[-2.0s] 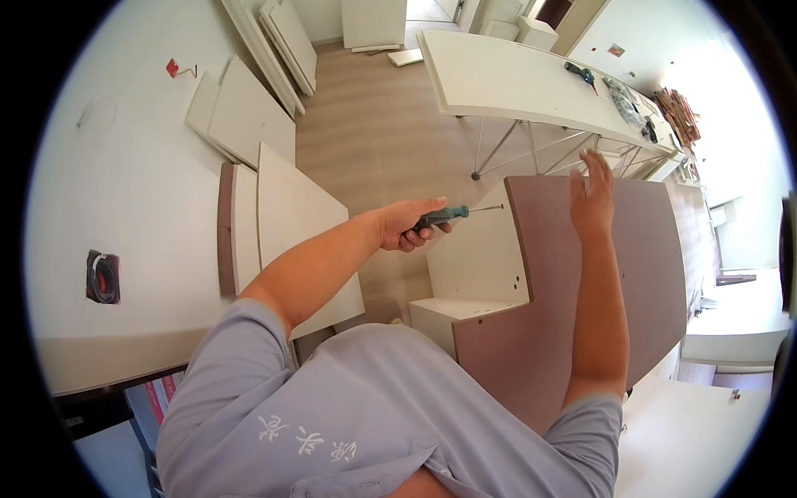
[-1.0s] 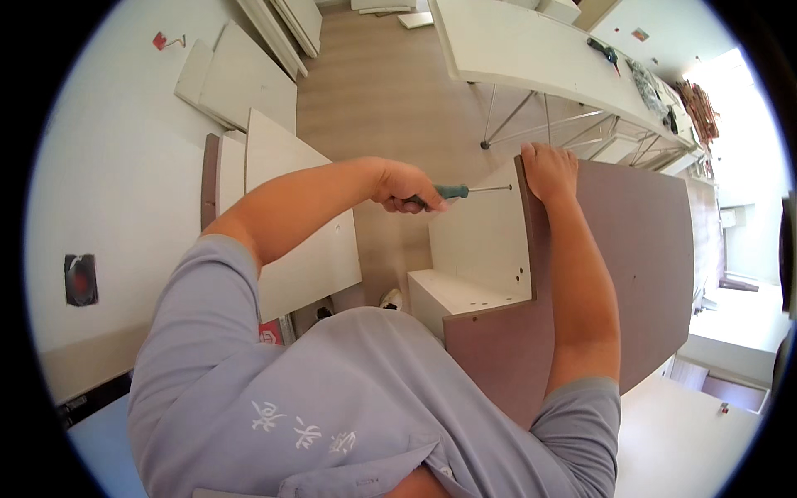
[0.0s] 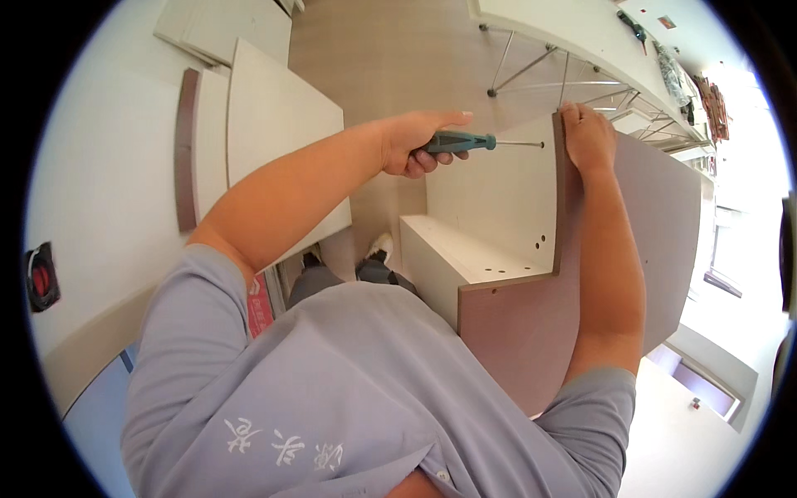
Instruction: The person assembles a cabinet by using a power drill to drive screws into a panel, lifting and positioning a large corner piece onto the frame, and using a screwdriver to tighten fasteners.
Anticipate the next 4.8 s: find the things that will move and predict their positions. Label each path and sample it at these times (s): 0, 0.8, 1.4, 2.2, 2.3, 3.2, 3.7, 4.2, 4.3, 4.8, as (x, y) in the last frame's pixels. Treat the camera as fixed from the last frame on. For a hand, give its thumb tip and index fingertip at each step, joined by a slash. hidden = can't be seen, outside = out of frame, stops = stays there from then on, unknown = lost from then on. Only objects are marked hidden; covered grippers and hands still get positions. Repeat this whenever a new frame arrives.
teal-handled screwdriver: (473, 142) (487, 122) (373, 241) (380, 279) (381, 273) (403, 218) (424, 122) (558, 87) (562, 93) (559, 95)
left hand: (473, 125)/(455, 154) (449, 121)/(449, 117) (380, 256)/(371, 265) (382, 291)/(377, 293) (385, 285)/(380, 288) (409, 226)/(411, 238) (422, 126)/(437, 146) (559, 83)/(552, 107) (561, 89)/(553, 113) (562, 98)/(561, 115)
right hand: (567, 103)/(570, 114) (569, 102)/(571, 115) (595, 142)/(593, 131) (612, 116)/(604, 121) (629, 121)/(617, 119) (619, 113)/(610, 117) (615, 119)/(605, 120) (600, 130)/(592, 130) (598, 129)/(591, 128) (589, 118)/(589, 115)

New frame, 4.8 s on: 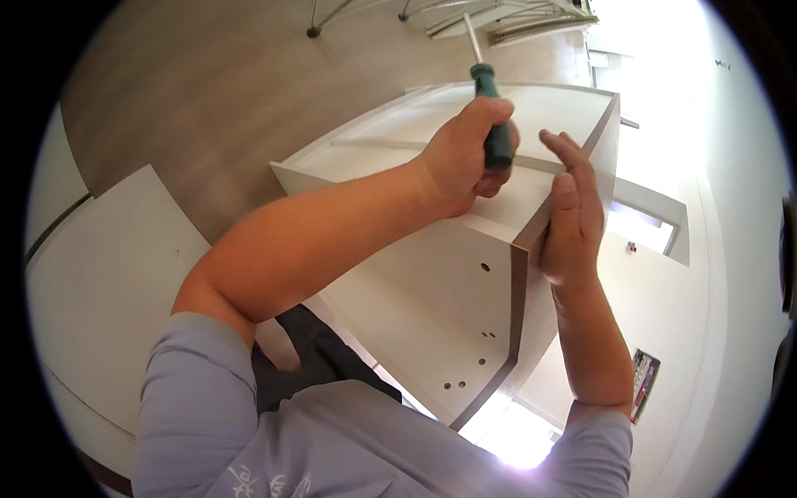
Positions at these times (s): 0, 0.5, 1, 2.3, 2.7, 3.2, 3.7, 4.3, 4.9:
teal-handled screwdriver: (488, 97) (355, 195) (401, 328) (355, 312) (392, 417) (450, 436) (428, 447) (484, 423) (514, 454)
handful of small dark cam lock fasteners: hidden hidden hidden hidden hidden (258, 391) (275, 418) (335, 372) (377, 348)
left hand: (494, 103)/(498, 143) (384, 221)/(391, 241) (413, 358)/(382, 353) (338, 350)/(312, 347) (395, 428)/(383, 421) (248, 383)/(255, 378) (277, 403)/(278, 391) (338, 362)/(354, 355) (352, 300)/(373, 292)
right hand: (565, 174)/(551, 143) (548, 159)/(526, 151) (541, 140)/(523, 130) (575, 150)/(554, 131) (410, 430)/(381, 412) (446, 452)/(432, 439) (425, 461)/(420, 440) (475, 446)/(465, 438) (517, 449)/(512, 435)

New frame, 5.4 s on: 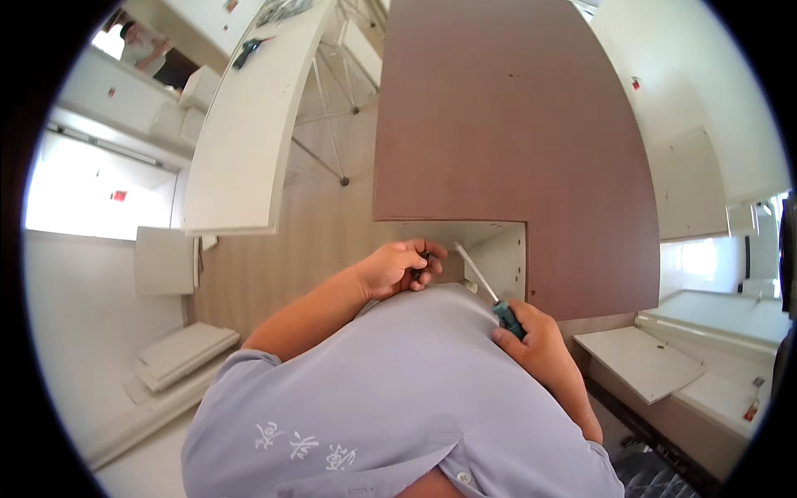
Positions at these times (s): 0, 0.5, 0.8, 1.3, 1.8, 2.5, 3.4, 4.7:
teal-handled screwdriver: (504, 314) (474, 327) (462, 358) (477, 326) (490, 290) (490, 289) (463, 305) (462, 311)
handful of small dark cam lock fasteners: (421, 264) (436, 262) (445, 260) (459, 258) (449, 266) (435, 286) (437, 244) (431, 224)
left hand: (425, 260)/(440, 257) (442, 252)/(452, 253) (449, 280)/(456, 282) (487, 253)/(490, 258) (468, 257)/(476, 259) (465, 280)/(465, 290) (454, 226)/(450, 244) (443, 199)/(455, 219)
right hand: (495, 335)/(500, 306) (468, 350)/(486, 318) (449, 376)/(470, 350) (468, 343)/(490, 330) (480, 312)/(499, 302) (471, 306)/(478, 298) (440, 315)/(448, 313) (447, 329)/(463, 324)

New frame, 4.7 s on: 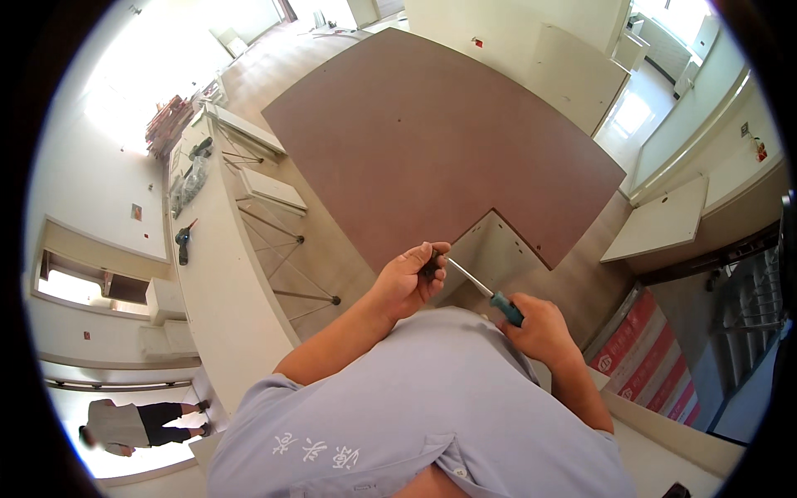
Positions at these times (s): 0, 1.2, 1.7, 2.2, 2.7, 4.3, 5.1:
teal-handled screwdriver: (502, 304) (476, 307) (474, 291) (482, 287) (484, 288) (435, 332) (471, 277)
handful of small dark cam lock fasteners: (431, 265) hidden (393, 201) (394, 198) hidden hidden (396, 192)
left hand: (425, 242)/(444, 249) (435, 230)/(442, 222) (398, 202)/(407, 198) (405, 201)/(410, 199) (409, 205)/(411, 204) (418, 270)/(423, 271) (409, 194)/(412, 193)
right hand: (503, 324)/(510, 312) (468, 316)/(467, 310) (471, 295)/(464, 294) (485, 289)/(469, 282) (473, 283)/(471, 289) (420, 339)/(433, 341) (472, 270)/(465, 275)

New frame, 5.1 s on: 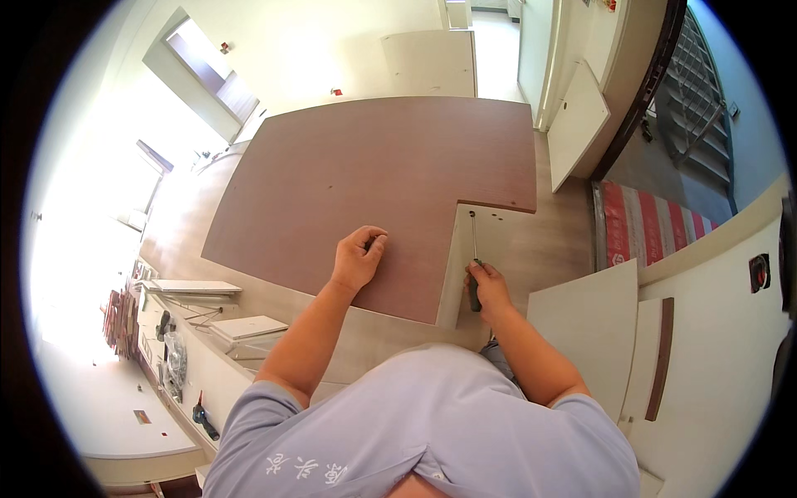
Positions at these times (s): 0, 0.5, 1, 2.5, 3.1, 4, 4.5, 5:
teal-handled screwdriver: (474, 269) (466, 269) (479, 266) (590, 296) (658, 271) (602, 127) (557, 83) (498, 69)
left hand: (382, 238)/(382, 236) (381, 240)/(383, 238) (391, 237)/(392, 232) (491, 141)/(485, 135) (497, 109)/(483, 117) (487, 109)/(490, 103) (497, 101)/(494, 98) (455, 103)/(452, 101)
right hand: (472, 263)/(469, 272) (469, 253)/(458, 264) (483, 243)/(470, 257) (589, 296)/(588, 310) (655, 266)/(650, 279) (599, 128)/(600, 131) (558, 87)/(558, 89) (500, 71)/(500, 73)

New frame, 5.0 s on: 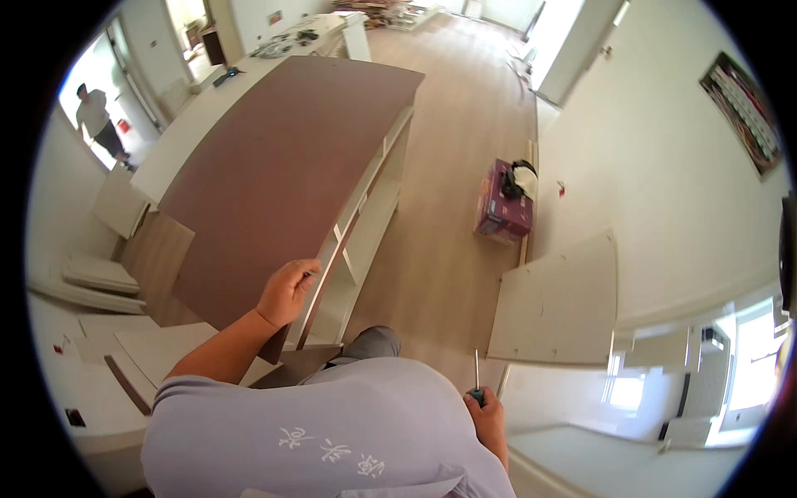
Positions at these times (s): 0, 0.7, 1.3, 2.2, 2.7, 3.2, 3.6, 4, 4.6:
teal-handled screwdriver: (477, 395) (509, 222) (516, 128) (442, 78) (417, 73) (382, 52) (363, 51) (341, 37) (326, 42)
handful of small dark cam lock fasteners: hidden (375, 111) (353, 72) hidden hidden hidden (277, 81) (272, 76) (272, 76)
left hand: (312, 273)/(315, 269) (382, 113)/(382, 115) (353, 72)/(350, 71) (349, 69)/(346, 70) (360, 87)/(358, 93) (316, 78)/(315, 81) (280, 83)/(279, 87) (279, 89)/(273, 95) (332, 104)/(331, 111)
right hand: (467, 397)/(472, 397) (498, 222)/(504, 228) (511, 128)/(513, 133) (442, 80)/(444, 81) (418, 74)/(421, 77) (381, 54)/(383, 55) (362, 52)/(365, 54) (341, 39)/(344, 39) (323, 42)/(326, 42)

